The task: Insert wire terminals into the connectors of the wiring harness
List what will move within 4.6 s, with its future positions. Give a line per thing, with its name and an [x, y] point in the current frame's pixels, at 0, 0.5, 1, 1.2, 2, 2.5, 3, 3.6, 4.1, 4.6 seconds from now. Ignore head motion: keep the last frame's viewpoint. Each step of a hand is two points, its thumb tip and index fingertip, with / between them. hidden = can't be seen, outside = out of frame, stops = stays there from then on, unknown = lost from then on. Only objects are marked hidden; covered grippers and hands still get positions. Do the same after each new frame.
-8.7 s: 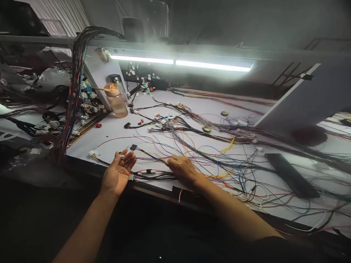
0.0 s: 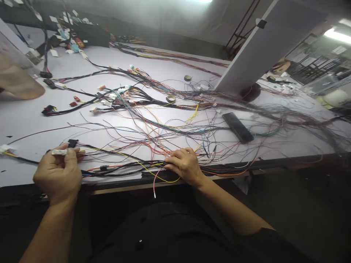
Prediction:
white connector with thin wires: [59, 152] [51, 159] [58, 156] [59, 156] [61, 156] [74, 153] [72, 153] [64, 156] [13, 163] [22, 165]
thin red wire: hidden hidden hidden hidden [157, 146] [169, 128] [183, 117] [174, 120] hidden hidden
left hand: [76, 151]/[69, 144] [70, 155]/[61, 149] [75, 155]/[71, 150] [75, 155]/[70, 149] [77, 155]/[72, 149] [81, 153]/[79, 147] [83, 154]/[79, 146] [78, 154]/[76, 148] [49, 151]/[53, 152] unknown
right hand: [165, 165]/[166, 161] [145, 152]/[140, 147] [165, 154]/[163, 151] [165, 149]/[163, 148] [160, 150]/[161, 151] [172, 128]/[169, 127] [190, 108]/[183, 102] [208, 63]/[199, 50] [41, 127]/[38, 130] [61, 137]/[35, 143]

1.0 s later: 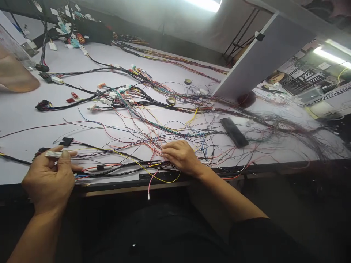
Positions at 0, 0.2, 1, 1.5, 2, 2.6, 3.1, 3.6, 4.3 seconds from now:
white connector with thin wires: [54, 154] [55, 154] [57, 155] [70, 152] [69, 152] [60, 154] [6, 161] [15, 162] [23, 163]
thin red wire: hidden hidden [156, 147] [169, 130] [184, 120] [177, 122] hidden hidden hidden
left hand: [71, 153]/[67, 148] [71, 154]/[65, 147] [73, 153]/[68, 147] [78, 152]/[76, 145] [80, 152]/[76, 144] [75, 153]/[73, 146] [45, 148]/[50, 150] unknown
right hand: [165, 155]/[162, 153] [164, 151]/[162, 149] [159, 151]/[160, 153] [173, 130]/[169, 129] [192, 111]/[185, 105] [214, 70]/[206, 58] [40, 123]/[35, 126] [59, 135]/[29, 139] [146, 157]/[142, 155]

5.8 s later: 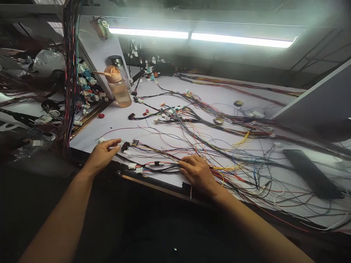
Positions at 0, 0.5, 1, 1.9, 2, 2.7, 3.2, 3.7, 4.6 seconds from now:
black connector with colored wires: [125, 147] [121, 138] [119, 130] [120, 142] [120, 142] [121, 142] [124, 140] [124, 140] [120, 150]
left hand: [122, 147]/[120, 141] [124, 142]/[124, 134] [117, 129]/[119, 126] [119, 143]/[119, 140] [118, 143]/[119, 141] [118, 145]/[119, 140] [120, 142]/[122, 137] [120, 141]/[122, 137] [117, 152]/[118, 147]
right hand: [181, 168]/[178, 164] [180, 168]/[178, 163] [180, 167]/[178, 163] [173, 158]/[172, 156] [173, 156]/[172, 156] [161, 139]/[160, 141] [172, 143]/[169, 141] [175, 154]/[173, 153] [182, 149]/[179, 149]

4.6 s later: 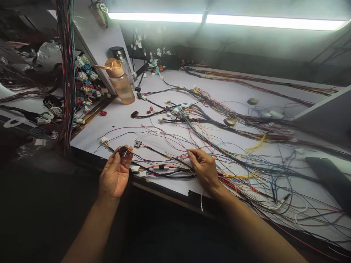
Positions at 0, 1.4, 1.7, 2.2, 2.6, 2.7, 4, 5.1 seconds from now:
black connector with colored wires: [123, 151] [120, 150] [122, 149] [127, 145] [127, 142] [124, 142] [121, 137] [128, 133]
left hand: [119, 154]/[121, 149] [118, 153]/[120, 149] [120, 151]/[122, 147] [120, 148]/[122, 142] [122, 143]/[124, 138] [121, 142]/[121, 138] [121, 149]/[118, 144] [135, 140]/[133, 134]
right hand: [190, 153]/[186, 153] [189, 153]/[185, 153] [188, 154]/[185, 153] [188, 155]/[185, 155] [186, 154]/[183, 153] [186, 154]/[183, 154] [206, 151]/[202, 153] [210, 166]/[211, 167]

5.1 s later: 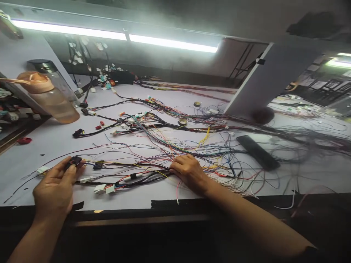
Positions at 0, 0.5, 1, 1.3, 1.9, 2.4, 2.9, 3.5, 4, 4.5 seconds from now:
black connector with colored wires: [75, 161] [77, 163] [79, 164] [75, 170] stops
wire bundle with small orange and white connectors: [151, 137] [151, 137] [151, 137] [151, 137] [151, 140] [143, 141] [134, 142] [138, 145] stops

